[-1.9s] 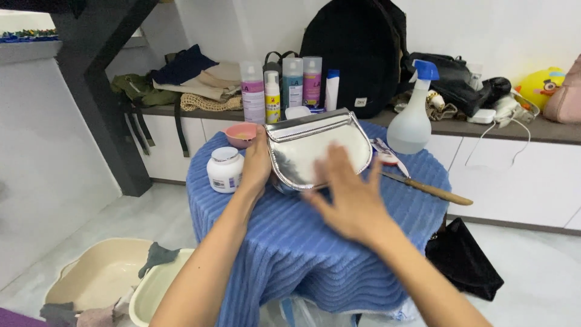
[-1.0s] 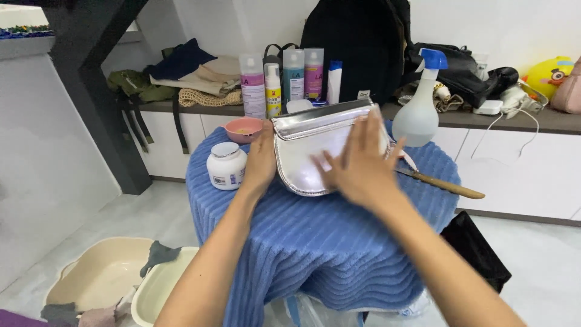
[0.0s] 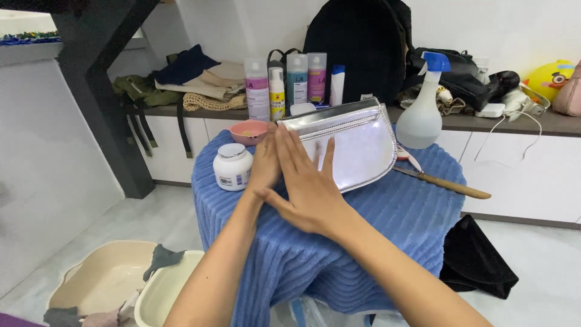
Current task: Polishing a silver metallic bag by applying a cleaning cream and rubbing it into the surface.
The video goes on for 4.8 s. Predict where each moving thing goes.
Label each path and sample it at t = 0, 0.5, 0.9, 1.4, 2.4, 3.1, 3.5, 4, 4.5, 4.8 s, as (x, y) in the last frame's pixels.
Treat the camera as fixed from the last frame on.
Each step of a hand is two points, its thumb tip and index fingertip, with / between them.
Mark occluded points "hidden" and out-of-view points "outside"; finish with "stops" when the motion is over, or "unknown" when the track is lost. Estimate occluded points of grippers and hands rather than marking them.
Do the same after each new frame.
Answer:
left hand: (273, 123)/(297, 132) (268, 121)/(281, 127) (270, 113)/(287, 121) (275, 120)/(291, 127) (274, 120)/(290, 125) (274, 121)/(290, 126) (275, 122)/(292, 129) (272, 122)/(289, 131) (274, 121)/(292, 130) (277, 119)/(297, 128)
right hand: (254, 191)/(276, 131) (282, 190)/(296, 136) (316, 194)/(340, 143) (353, 152)/(381, 121) (306, 187)/(332, 146) (329, 194)/(358, 154) (303, 221)/(315, 177) (315, 199)/(345, 154) (297, 205)/(321, 146) (347, 150)/(386, 119)

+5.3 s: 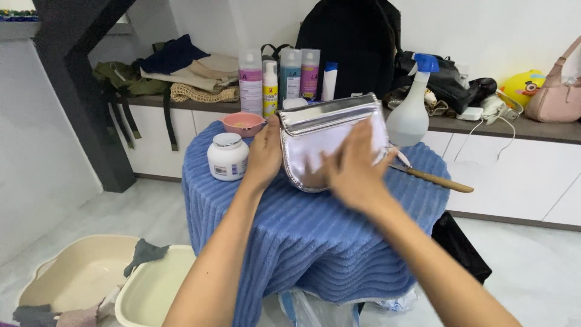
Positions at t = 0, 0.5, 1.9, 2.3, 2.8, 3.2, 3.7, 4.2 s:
right hand: (320, 155)/(359, 121) (316, 168)/(348, 125) (304, 177)/(329, 123) (351, 155)/(378, 129) (317, 180)/(318, 154) (297, 198)/(302, 149) (349, 146)/(382, 113) (291, 187)/(313, 130)

